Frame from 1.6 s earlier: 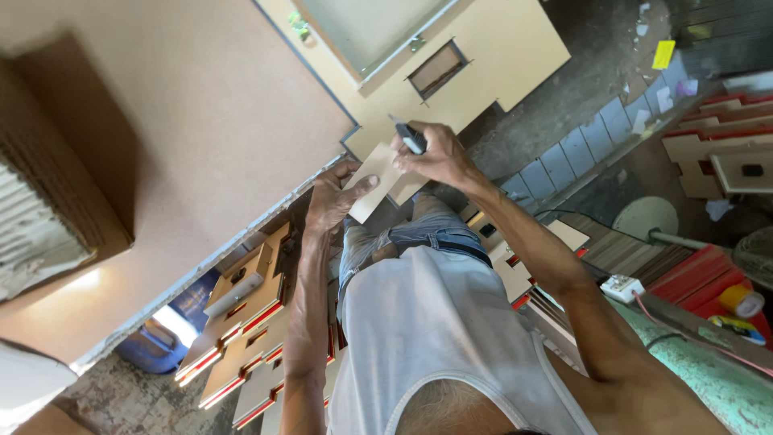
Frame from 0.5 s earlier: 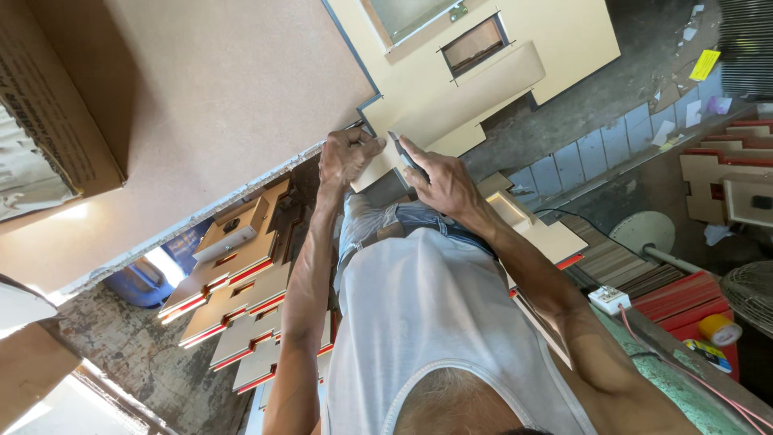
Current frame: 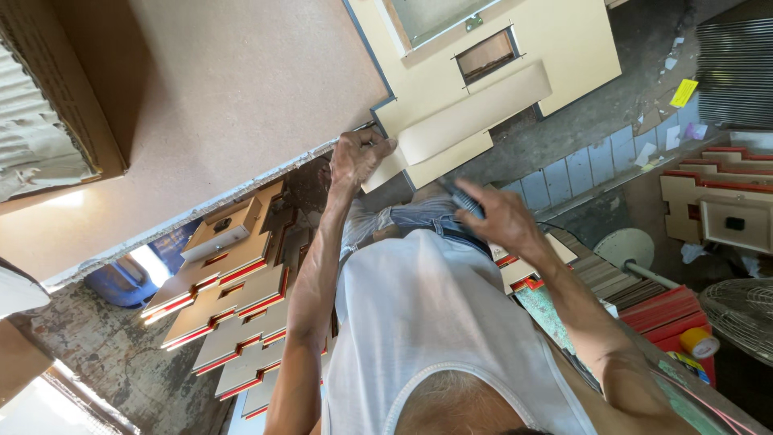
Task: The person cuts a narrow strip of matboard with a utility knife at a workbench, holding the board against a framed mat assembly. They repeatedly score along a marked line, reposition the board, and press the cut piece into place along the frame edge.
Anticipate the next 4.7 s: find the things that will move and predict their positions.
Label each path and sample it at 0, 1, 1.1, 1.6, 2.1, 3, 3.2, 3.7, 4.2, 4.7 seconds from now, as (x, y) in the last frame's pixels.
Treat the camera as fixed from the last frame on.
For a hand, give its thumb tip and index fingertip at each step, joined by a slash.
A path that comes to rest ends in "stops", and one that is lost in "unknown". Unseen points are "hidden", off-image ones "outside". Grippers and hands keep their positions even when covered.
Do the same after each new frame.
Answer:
black utility knife: (464, 199) hidden hidden (410, 133) (557, 66) (411, 160) (407, 163) (471, 116) (245, 25) (338, 94)
roll of tan paper tape: (378, 172) (324, 200) (330, 208) (377, 171) (365, 179) (377, 174) (379, 172) (383, 183) (347, 195) (371, 181)
tan paper tape strip: hidden hidden hidden hidden (467, 117) (480, 104) (480, 104) (443, 130) hidden hidden
left hand: (393, 145)/(386, 149) (312, 186)/(317, 185) (310, 188)/(318, 183) (379, 150)/(382, 146) (382, 150)/(374, 156) (390, 143)/(382, 148) (393, 143)/(385, 149) (395, 158)/(389, 154) (339, 181)/(341, 174) (363, 166)/(364, 161)
right hand: (456, 211)/(455, 169) outside outside (402, 156)/(404, 149) (531, 85)/(541, 75) (413, 178)/(411, 137) (412, 182)/(408, 142) (469, 136)/(458, 91) (183, 89)/(207, 62) (308, 109)/(321, 92)

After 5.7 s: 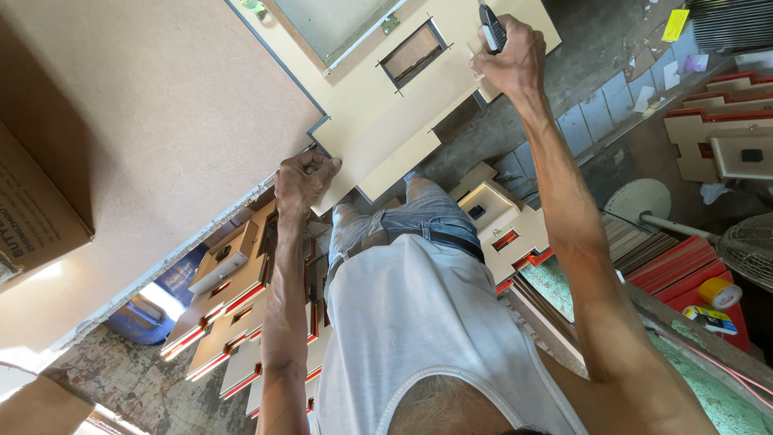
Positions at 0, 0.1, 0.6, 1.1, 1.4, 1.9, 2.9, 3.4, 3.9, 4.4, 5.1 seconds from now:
black utility knife: (492, 28) (493, 28) (368, 177) (429, 206) (405, 118) (434, 96) (501, 44) (501, 31) (391, 160) (402, 206) (406, 55)
roll of tan paper tape: (329, 193) (329, 193) (337, 189) (340, 187) (341, 198) (312, 221) (337, 194) (333, 191) (339, 187) (345, 183) (324, 203)
tan paper tape strip: (411, 114) (411, 113) (421, 107) (421, 107) (390, 149) hidden hidden hidden hidden hidden hidden
tan paper tape strip: hidden hidden hidden hidden hidden hidden (417, 116) (415, 113) (424, 102) (424, 102) (373, 69)
left hand: (337, 162)/(329, 168) (337, 162)/(330, 167) (345, 158)/(337, 161) (346, 156)/(339, 158) (345, 171)/(340, 169) (296, 210)/(297, 199) (347, 171)/(334, 164) (340, 166)/(334, 167) (345, 160)/(340, 162) (347, 156)/(344, 160) (312, 184)/(315, 184)
right hand: (472, 54)/(482, 33) (479, 51)/(488, 27) (377, 189)/(361, 153) (424, 206)/(408, 168) (420, 134)/(396, 106) outside (481, 63)/(482, 47) (485, 55)/(496, 34) (400, 171)/(392, 130) (407, 215)/(390, 177) (386, 83)/(399, 71)

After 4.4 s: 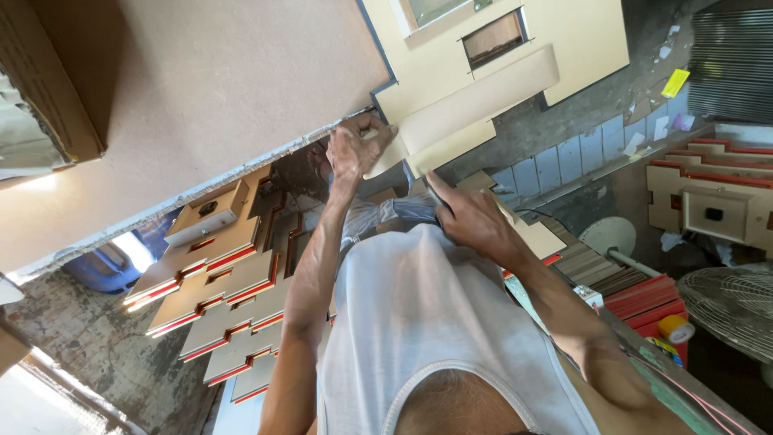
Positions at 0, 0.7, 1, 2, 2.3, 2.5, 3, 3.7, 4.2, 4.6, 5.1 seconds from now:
black utility knife: (436, 193) (497, 40) (484, 66) (454, 125) (559, 56) (561, 46) (500, 111) (450, 202) (470, 92) (423, 94) (342, 96)
roll of tan paper tape: (382, 158) (358, 174) (354, 196) (394, 173) (370, 167) (367, 161) (368, 160) (375, 158) (367, 167) (344, 181) (359, 174)
tan paper tape strip: (481, 99) (455, 46) hidden hidden hidden hidden hidden hidden hidden hidden hidden
tan paper tape strip: hidden hidden hidden hidden (478, 108) (481, 100) (480, 99) (480, 99) (447, 138) hidden hidden
left hand: (392, 131)/(386, 135) (352, 151)/(352, 152) (343, 185)/(347, 178) (406, 152)/(401, 142) (390, 142)/(378, 143) (380, 133)/(371, 139) (378, 130)/(370, 135) (385, 127)/(377, 128) (369, 144)/(365, 145) (333, 162)/(334, 160) (353, 151)/(350, 145)
right hand: (439, 202)/(432, 161) (467, 64)/(482, 55) unknown

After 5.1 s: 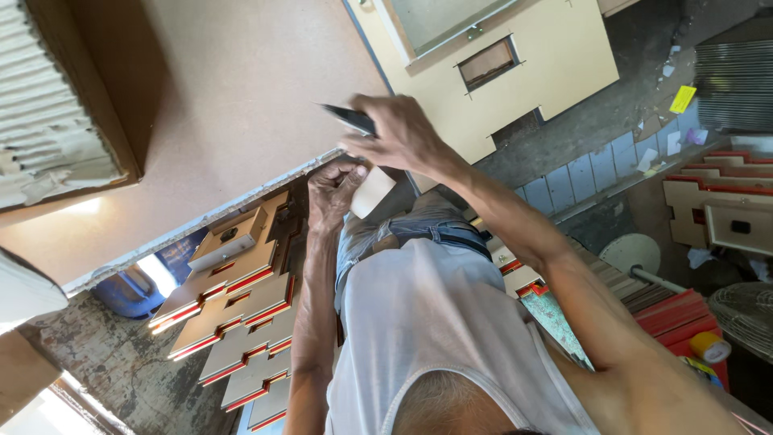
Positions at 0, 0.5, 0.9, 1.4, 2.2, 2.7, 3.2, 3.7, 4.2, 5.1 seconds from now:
black utility knife: (353, 120) (507, 100) (553, 67) (449, 153) (448, 209) (478, 117) (448, 134) (414, 153) (535, 95) (430, 169)
roll of tan paper tape: (371, 192) (383, 186) (376, 182) (382, 181) (389, 178) (383, 180) (380, 231) (381, 192) (385, 192) (383, 185)
tan paper tape strip: hidden (448, 141) (466, 124) (482, 113) (482, 113) (446, 142) hidden hidden hidden hidden
tan paper tape strip: hidden hidden hidden hidden hidden hidden hidden hidden (463, 136) (488, 110)
left hand: (364, 171)/(362, 166) (400, 172)/(393, 160) (390, 155)/(380, 168) (395, 153)/(387, 159) (404, 150)/(394, 155) (388, 158)/(384, 162) (376, 208)/(376, 193) (381, 178)/(382, 175) (401, 170)/(394, 168) (399, 155)/(390, 162)
right hand: (332, 145)/(337, 128) (489, 118)/(493, 111) (533, 80)/(541, 72) (443, 169)/(450, 123) (445, 206)/(440, 169) (482, 127)/(475, 107) (123, 117)/(127, 96) (395, 169)/(400, 157) (507, 109)/(512, 100) (430, 183)/(429, 141)

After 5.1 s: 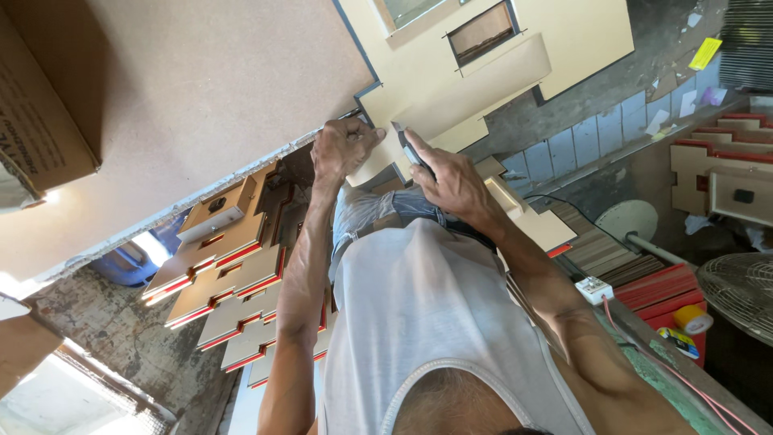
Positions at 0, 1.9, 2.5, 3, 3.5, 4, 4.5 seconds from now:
black utility knife: (412, 153) (15, 77) (495, 86) (562, 47) (443, 134) (402, 159) (400, 158)
roll of tan paper tape: (365, 166) (321, 183) (363, 173) (351, 167) (359, 161) (369, 156) (369, 155)
tan paper tape strip: hidden hidden (429, 122) (452, 100) (472, 86) stops
left hand: (381, 133)/(372, 140) (306, 172)/(312, 168) (383, 152)/(379, 141) (366, 136)/(356, 146) (378, 129)/(369, 133) (385, 128)/(375, 129) (383, 127)/(376, 129)
right hand: (412, 168)/(410, 123) (28, 132)/(36, 100) (472, 106)/(476, 102) (528, 65)/(545, 62) (446, 147)/(445, 105) (405, 173)/(397, 129) (404, 172)/(395, 128)

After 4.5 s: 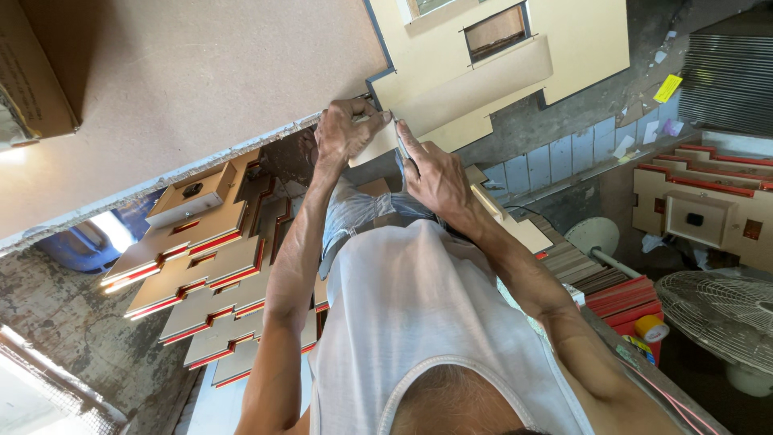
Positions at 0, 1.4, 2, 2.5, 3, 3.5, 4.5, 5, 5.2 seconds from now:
black utility knife: (403, 150) hidden (457, 90) (564, 35) (446, 132) (412, 144) outside (366, 69) (363, 85)
roll of tan paper tape: (370, 146) (336, 163) (370, 159) (356, 156) (364, 154) (376, 148) (324, 170) (330, 163) (344, 158)
tan paper tape strip: hidden hidden (415, 125) (463, 98) (483, 86) (483, 86) outside hidden hidden
left hand: (387, 118)/(378, 120) (325, 145)/(332, 147) (390, 137)/(384, 132) (376, 123)/(366, 139) (384, 123)/(372, 128) (395, 118)/(382, 124) (320, 144)/(320, 150) (317, 146)/(323, 145) (338, 136)/(341, 133)
right hand: (406, 165)/(403, 118) (24, 64)/(35, 24) (439, 112)/(442, 99) (541, 51)/(550, 43) (441, 143)/(446, 98) (405, 158)/(404, 113) outside unknown

